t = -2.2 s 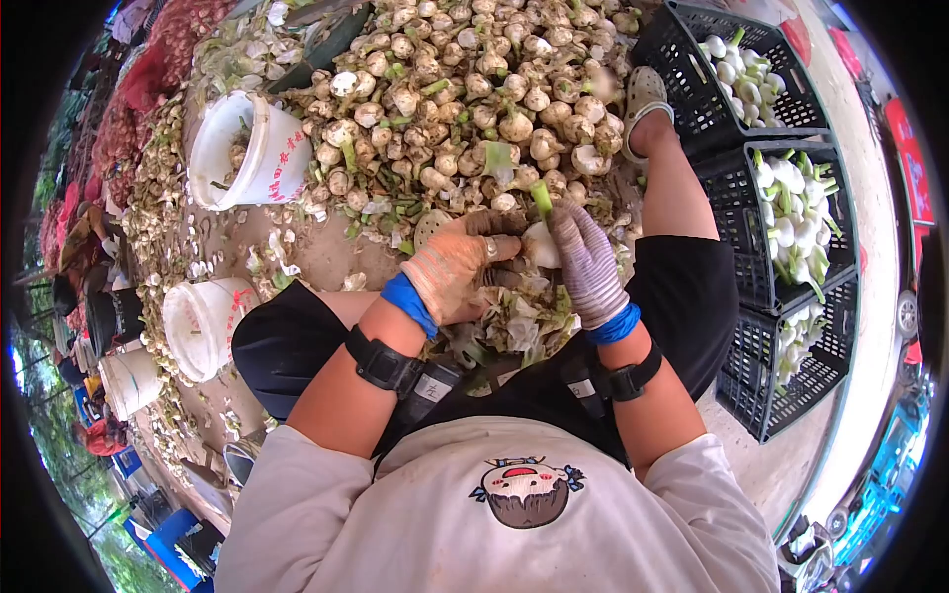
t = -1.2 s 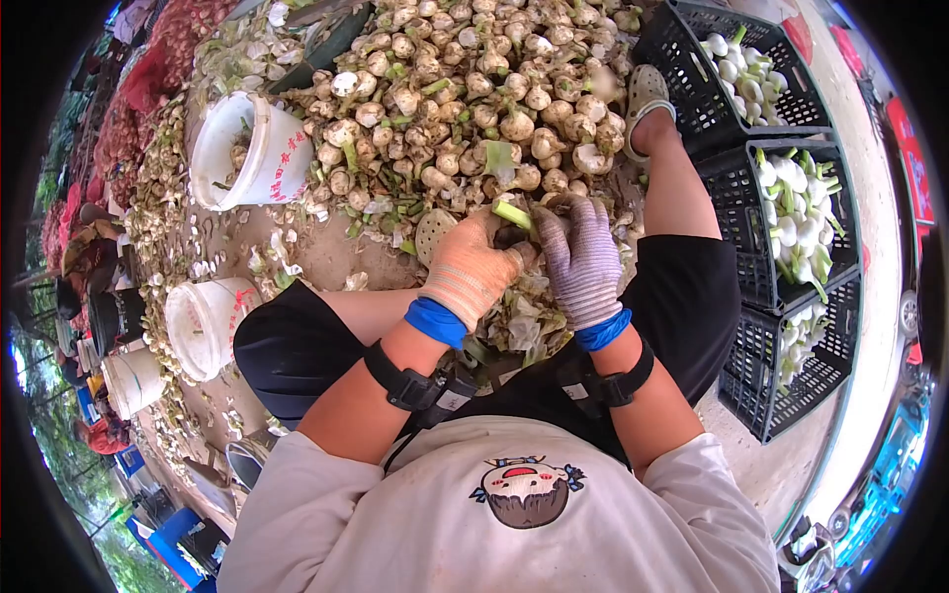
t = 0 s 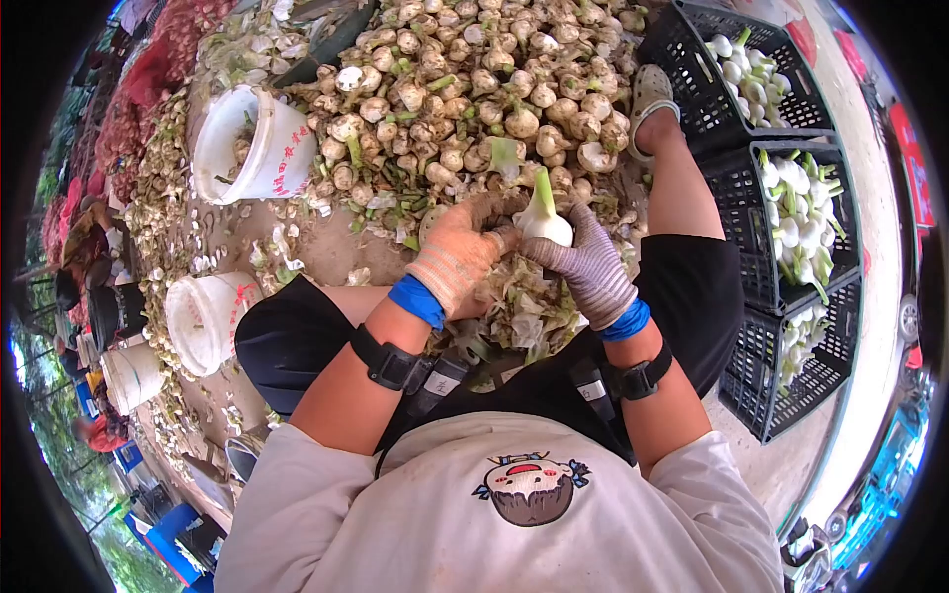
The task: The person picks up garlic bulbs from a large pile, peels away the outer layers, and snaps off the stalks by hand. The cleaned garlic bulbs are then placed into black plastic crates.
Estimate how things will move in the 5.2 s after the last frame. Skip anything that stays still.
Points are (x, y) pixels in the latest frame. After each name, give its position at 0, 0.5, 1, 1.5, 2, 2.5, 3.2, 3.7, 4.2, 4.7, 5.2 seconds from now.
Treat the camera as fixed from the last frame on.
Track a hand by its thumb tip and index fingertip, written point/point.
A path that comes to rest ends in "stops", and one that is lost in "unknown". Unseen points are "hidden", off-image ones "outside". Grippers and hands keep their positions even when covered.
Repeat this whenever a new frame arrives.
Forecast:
garlic bulb with stalk: (546, 225) (547, 224) (538, 243) (582, 220) (876, 329) hidden hidden hidden hidden hidden hidden
garlic bulb with stalk: (550, 141) (550, 141) (550, 141) (550, 141) (550, 141) (568, 194) (538, 199) (571, 232) (608, 209) hidden hidden
left hand: (518, 244)/(523, 211) (519, 232)/(521, 202) (489, 214)/(486, 190) (474, 227)/(470, 211) (552, 201)/(550, 168) (564, 210)/(572, 190) (508, 209)/(504, 196) (497, 228)/(509, 204) (512, 288)/(525, 259) (600, 211)/(614, 194) (542, 156)/(532, 153)
right hand: (525, 246)/(542, 213) (533, 241)/(554, 202) (528, 264)/(530, 212) (609, 217)/(580, 187) (847, 299)/(844, 262) (572, 203)/(602, 162) (546, 210)/(542, 181) (612, 193)/(571, 204) (648, 168)/(620, 164) (692, 125)/(671, 123) (551, 212)/(561, 155)

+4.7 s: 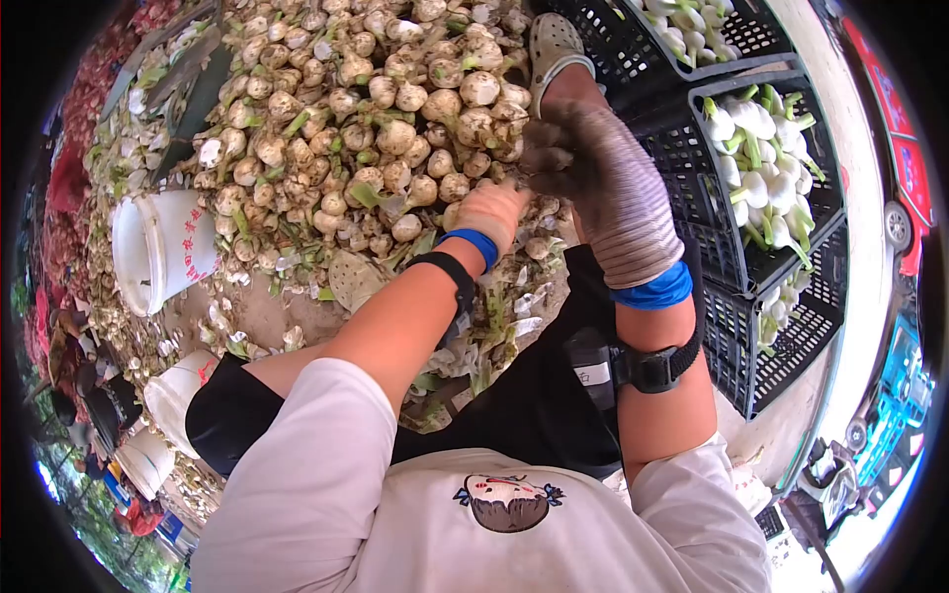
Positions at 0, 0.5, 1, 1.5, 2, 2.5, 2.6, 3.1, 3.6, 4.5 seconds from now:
garlic bulb with stalk: hidden (389, 274) (376, 290) (382, 286) (406, 340) (442, 274) (452, 261) hidden hidden hidden
garlic bulb with stalk: hidden hidden hidden hidden hidden hidden hidden hidden (394, 248) (419, 273)
left hand: (502, 222)/(518, 194) (359, 240)/(362, 224) (335, 304)/(338, 280) (377, 340)/(370, 282) (344, 368)/(360, 329) (372, 325)/(378, 296) (407, 353)/(415, 319) (465, 221)/(479, 207) (356, 226)/(363, 223) (366, 274)/(371, 241)
right hand: (573, 112)/(546, 113) (392, 304)/(381, 231) (374, 316)/(372, 250) (394, 314)/(378, 245) (397, 292)/(389, 269) (456, 230)/(418, 243) (463, 222)/(428, 229) (595, 103)/(542, 112) (398, 283)/(389, 213) (411, 261)/(402, 251)

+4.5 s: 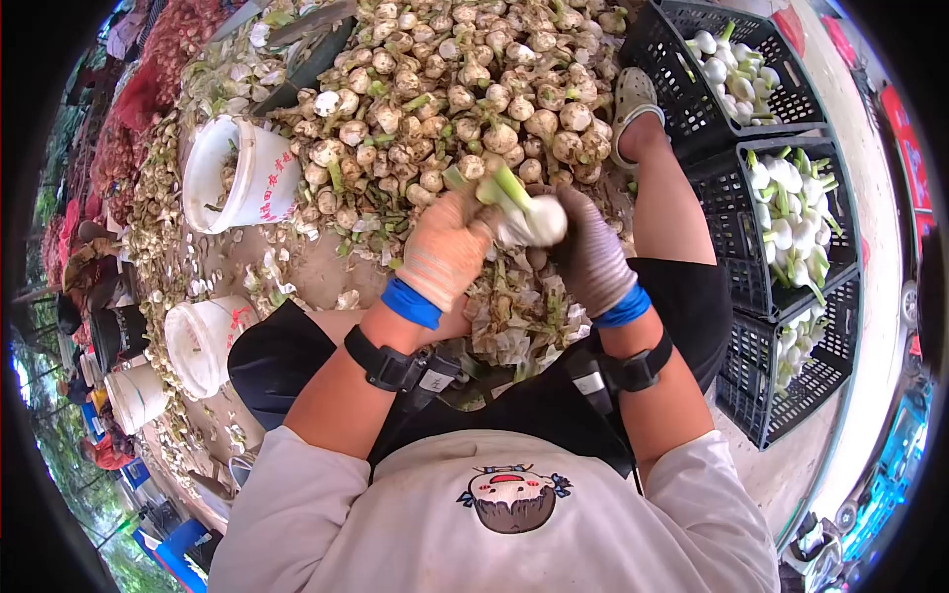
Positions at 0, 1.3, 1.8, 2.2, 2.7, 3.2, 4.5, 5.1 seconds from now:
garlic bulb with stalk: (540, 219) (570, 219) (836, 280) hidden hidden hidden hidden hidden
garlic bulb with stalk: hidden hidden hidden (582, 182) (534, 198) (553, 229) (736, 58) hidden
left hand: (493, 212)/(498, 191) (487, 201)/(512, 203) (575, 150)/(580, 133) (573, 165)/(553, 151) (491, 195)/(489, 174) (520, 226)/(530, 200) (538, 251)/(538, 222) (568, 166)/(564, 183)
right hand: (546, 201)/(528, 201) (594, 191)/(570, 184) (732, 159)/(695, 145) (582, 204)/(597, 149) (527, 227)/(532, 180) (589, 184)/(566, 180) (753, 127)/(714, 105) (594, 175)/(610, 139)

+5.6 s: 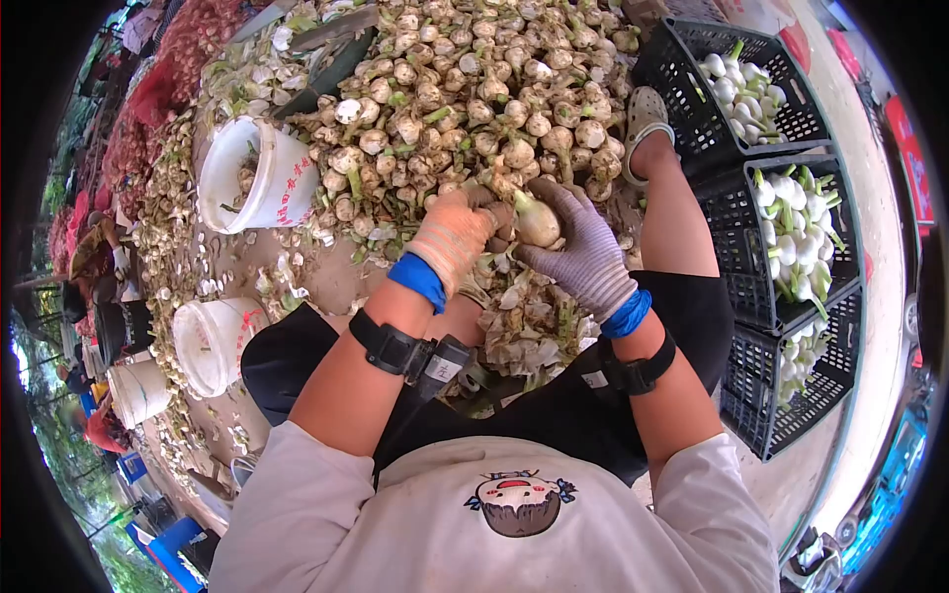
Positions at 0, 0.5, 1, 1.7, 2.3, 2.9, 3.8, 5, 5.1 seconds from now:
garlic bulb with stalk: (537, 222) (546, 228) (571, 218) (565, 266) (579, 236) (568, 222) hidden hidden hidden
garlic bulb with stalk: hidden hidden hidden hidden hidden hidden (562, 230) (565, 240) (580, 238)
left hand: (514, 213)/(506, 216) (519, 229)/(517, 223) (537, 223)/(530, 217) (548, 272)/(563, 255) (502, 197)/(519, 196) (540, 230)/(533, 200) (557, 242)/(555, 215) (544, 250)/(546, 237) (527, 242)/(534, 228)
right hand: (523, 252)/(536, 186) (542, 255)/(548, 187) (586, 204)/(569, 190) (583, 186)/(562, 195) (585, 199)/(568, 204) (585, 199)/(563, 208) (657, 163)/(635, 164) (584, 201)/(578, 188) (613, 190)/(582, 191)

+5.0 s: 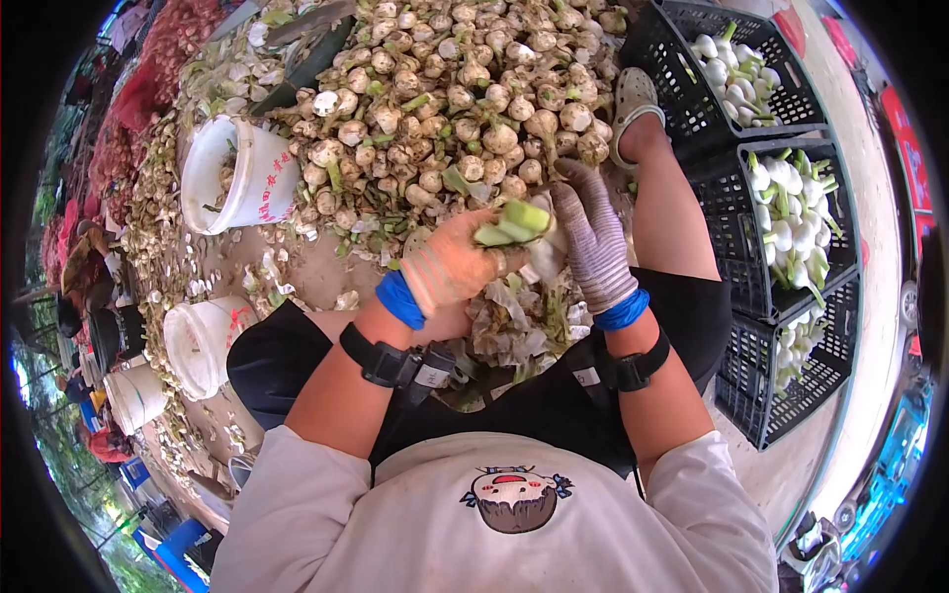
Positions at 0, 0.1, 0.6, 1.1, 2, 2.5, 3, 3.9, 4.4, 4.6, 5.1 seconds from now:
garlic bulb with stalk: (546, 230) (562, 227) (576, 238) hidden hidden hidden hidden hidden hidden hidden hidden
garlic bulb with stalk: hidden hidden hidden hidden (526, 171) (484, 225) (494, 321) (597, 376) (572, 301) (620, 192) hidden
left hand: (522, 241)/(526, 227) (505, 232)/(513, 218) (512, 268)/(533, 258) (581, 253)/(571, 222) (468, 290)/(467, 266) (478, 225)/(458, 208) (481, 329)/(474, 303) (501, 394)/(513, 365) (484, 364)/(507, 338) (479, 302)/(466, 261) (481, 187)/(474, 161)
right hand: (564, 188)/(559, 173) (595, 175)/(563, 177) (594, 187)/(570, 192) (723, 139)/(678, 130) (509, 215)/(509, 183) (492, 245)/(499, 201) (494, 356)/(497, 289) (629, 318)/(576, 332) (577, 263)/(538, 254) (649, 166)/(620, 158) (526, 173)/(537, 162)

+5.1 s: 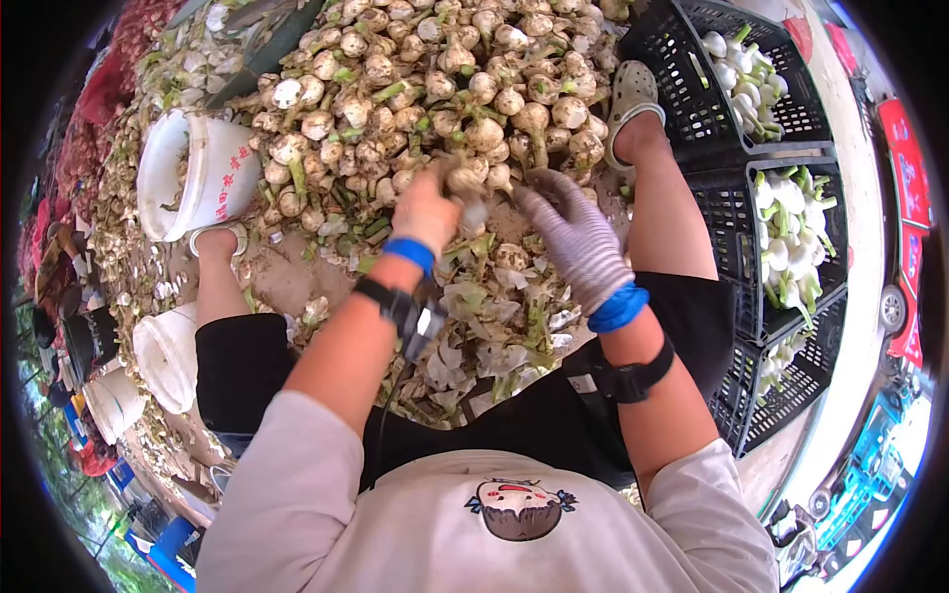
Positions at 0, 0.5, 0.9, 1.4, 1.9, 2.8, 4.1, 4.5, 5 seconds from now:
garlic bulb with stalk: (470, 208) (453, 319) (494, 342) (501, 341) (837, 426) hidden hidden hidden hidden
garlic bulb with stalk: hidden hidden hidden hidden hidden (470, 331) (478, 331) (475, 335) (490, 331)
left hand: (463, 197)/(455, 166) (440, 308)/(436, 288) (471, 371)/(479, 343) (444, 353)/(449, 322) (381, 234)/(350, 215) (457, 343)/(449, 306) (434, 341)/(441, 325) (445, 331)/(444, 309) (460, 354)/(456, 319)
right hand: (520, 197)/(531, 176) (447, 345)/(450, 280) (525, 313)/(506, 289) (514, 319)/(495, 317) (785, 315)/(778, 280) (465, 353)/(471, 294) (456, 372)/(476, 304) (459, 370)/(473, 313) (515, 291)/(493, 287)

